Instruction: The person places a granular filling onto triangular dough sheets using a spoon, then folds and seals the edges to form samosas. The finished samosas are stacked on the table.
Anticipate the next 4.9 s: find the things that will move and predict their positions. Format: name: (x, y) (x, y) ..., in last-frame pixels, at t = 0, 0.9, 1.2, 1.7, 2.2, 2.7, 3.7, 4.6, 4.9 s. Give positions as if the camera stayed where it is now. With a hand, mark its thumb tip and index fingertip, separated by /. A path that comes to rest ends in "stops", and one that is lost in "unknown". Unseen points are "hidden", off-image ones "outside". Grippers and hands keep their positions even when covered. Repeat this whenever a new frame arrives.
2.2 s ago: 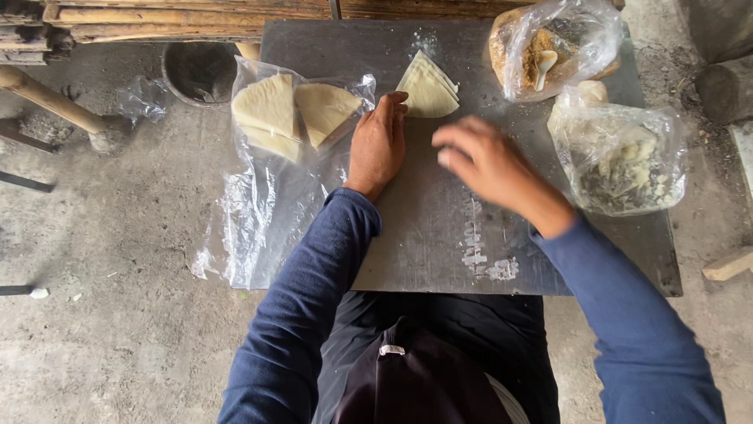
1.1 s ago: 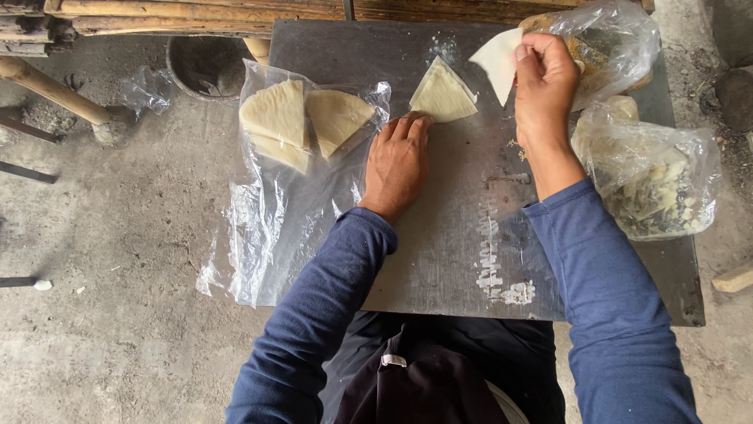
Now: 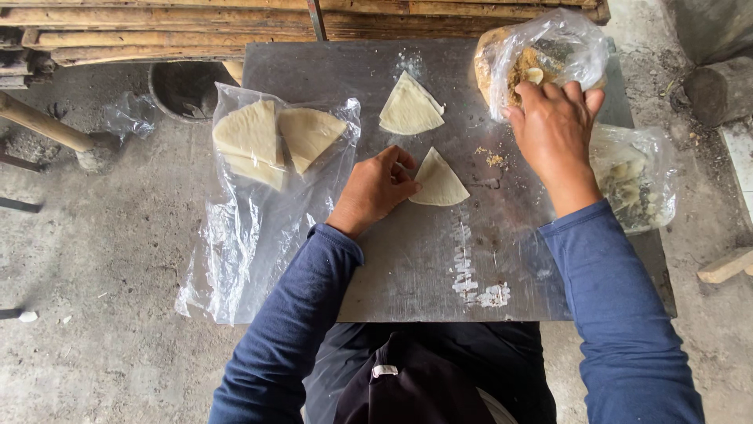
white plastic spoon: (535, 78) (545, 80) (552, 78) (518, 122) (453, 174) (443, 180) (531, 88) stops
left hand: (415, 187)/(409, 166) (413, 187)/(408, 171) (415, 188)/(408, 172) (412, 193)/(406, 177) (409, 192)/(404, 178) (408, 191)/(403, 177) (414, 180)/(414, 171) (423, 186)/(418, 179) (427, 196)/(425, 188)
right hand: (510, 112)/(526, 103) (575, 86)/(567, 87) (588, 79)/(580, 80) (563, 124)/(553, 119) (490, 170)/(486, 170) (472, 184)/(465, 179) (483, 184)/(478, 168) (443, 196)/(438, 182) (441, 208)/(436, 194)

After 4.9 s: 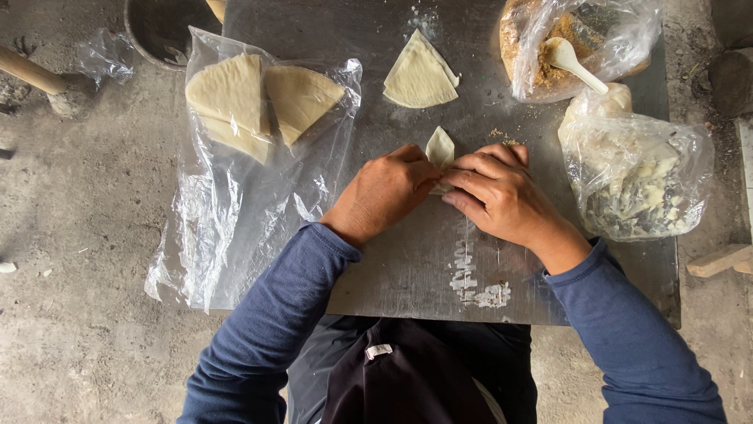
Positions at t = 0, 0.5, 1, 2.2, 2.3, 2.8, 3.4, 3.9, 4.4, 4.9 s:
left hand: (435, 185)/(433, 175) (433, 189)/(435, 174) (433, 194)/(441, 170) (436, 183)/(432, 174) (435, 181)/(429, 178) (434, 171)/(426, 164) (433, 168)/(426, 160) (429, 157)/(426, 151) (430, 153)/(425, 146) (429, 148)/(425, 129)
right hand: (449, 200)/(446, 184) (452, 199)/(450, 183) (449, 185)/(449, 172) (445, 184)/(449, 176) (443, 191)/(449, 175) (440, 186)/(446, 170) (447, 177)/(449, 167) (450, 169)/(451, 161) (459, 164)/(454, 151) (451, 162)/(447, 134)

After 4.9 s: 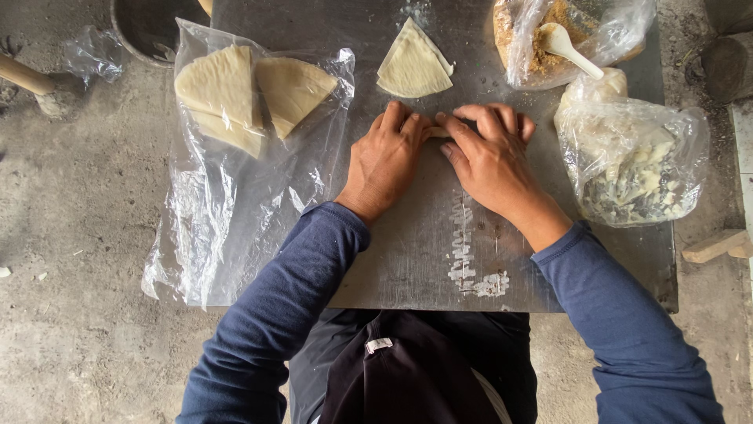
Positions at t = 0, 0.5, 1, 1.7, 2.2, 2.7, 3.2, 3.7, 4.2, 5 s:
triangular dough sheet: (435, 132) (461, 146) (418, 312) hidden hidden hidden hidden hidden hidden hidden
triangular dough sheet: (413, 65) (413, 65) (413, 65) (413, 65) (404, 52) (405, 54) (414, 60) (498, 29) (443, 153) (437, 178)
left hand: (422, 136)/(418, 117) (439, 146)/(440, 136) (394, 121)/(390, 110) (381, 117)/(370, 91) (379, 121)/(376, 80) (385, 113)/(379, 81) (383, 115)/(376, 83) (387, 115)/(381, 88) (416, 145)/(417, 148) (410, 187)/(404, 175)
right hand: (444, 149)/(440, 121) (462, 148)/(464, 132) (427, 318)/(429, 312) (435, 327)/(421, 308) (395, 89)/(392, 77) (394, 94)/(398, 79) (424, 46)/(428, 47) outside (435, 184)/(427, 172) (582, 68)/(580, 60)

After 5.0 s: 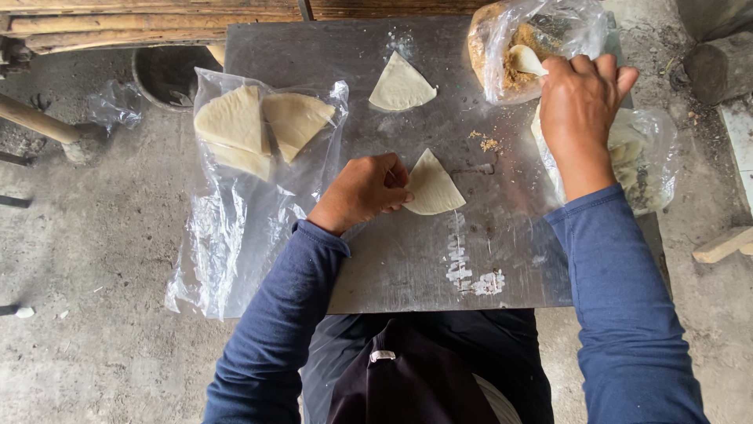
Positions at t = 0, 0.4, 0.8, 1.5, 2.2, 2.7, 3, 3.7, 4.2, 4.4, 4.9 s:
white plastic spoon: (533, 65) (529, 67) (546, 54) (547, 59) (438, 187) (432, 192) (432, 192) (522, 71) (532, 73) stops
right hand: (551, 82)/(549, 75) (556, 77)/(548, 79) (570, 69)/(562, 67) (573, 65)/(565, 72) (469, 192)/(463, 184) (467, 204)/(458, 199) (468, 205)/(459, 202) (541, 83)/(541, 65) (462, 212)/(454, 202) (458, 208)/(450, 200) (435, 211)/(431, 197)

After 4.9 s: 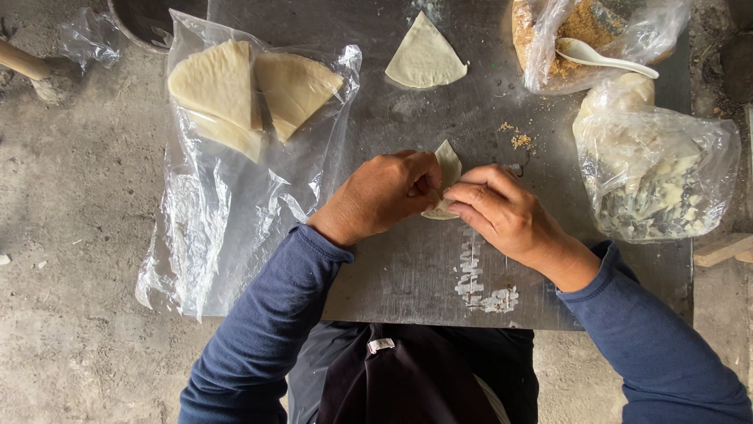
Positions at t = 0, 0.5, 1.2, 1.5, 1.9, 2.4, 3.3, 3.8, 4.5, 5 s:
left hand: (434, 201)/(430, 186) (438, 212)/(438, 198) (436, 225)/(447, 193) (438, 196)/(439, 189) (436, 186)/(428, 176) (436, 191)/(429, 183) (434, 182)/(426, 178) (437, 174)/(431, 165) (438, 173)/(439, 163) (439, 174)/(439, 162)
right hand: (452, 212)/(451, 196) (455, 228)/(451, 204) (457, 203)/(451, 194) (461, 198)/(460, 192) (450, 210)/(454, 197) (444, 210)/(450, 191) (446, 198)/(448, 179) (453, 185)/(455, 175) (446, 183)/(449, 154) (451, 180)/(457, 151)

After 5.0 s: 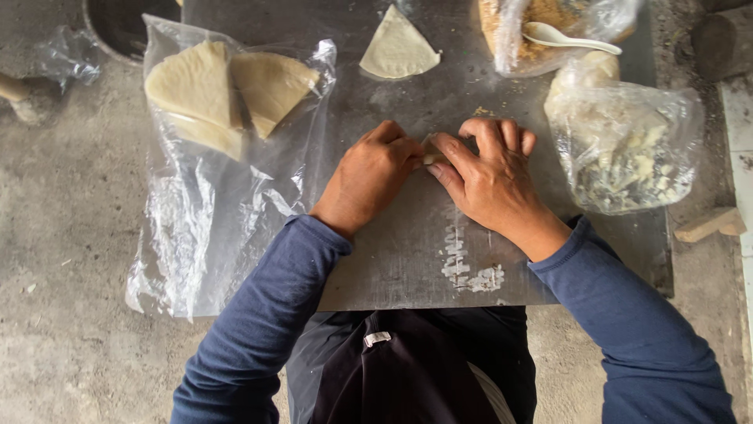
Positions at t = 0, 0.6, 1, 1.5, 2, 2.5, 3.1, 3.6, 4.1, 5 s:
triangular dough sheet: (431, 155) (435, 155) (436, 153) (435, 158) (434, 161) (436, 159) (425, 156) (423, 156) (423, 148) (423, 139)
left hand: (420, 162)/(419, 151) (421, 160)/(419, 153) (422, 159)/(419, 153) (420, 164)/(420, 156) (419, 165)/(415, 155) (419, 163)/(419, 155) (418, 156)/(410, 148) (418, 153)/(413, 146) (418, 152)/(414, 142) (414, 145)/(415, 126)
right hand: (432, 168)/(435, 139) (681, 212)/(653, 192) (658, 213)/(632, 198) (539, 170)/(506, 156) (462, 159)/(429, 146) (436, 177)/(438, 149) (432, 161)/(433, 138) (429, 164)/(429, 154) (431, 153)/(433, 137) (453, 148)/(434, 134)

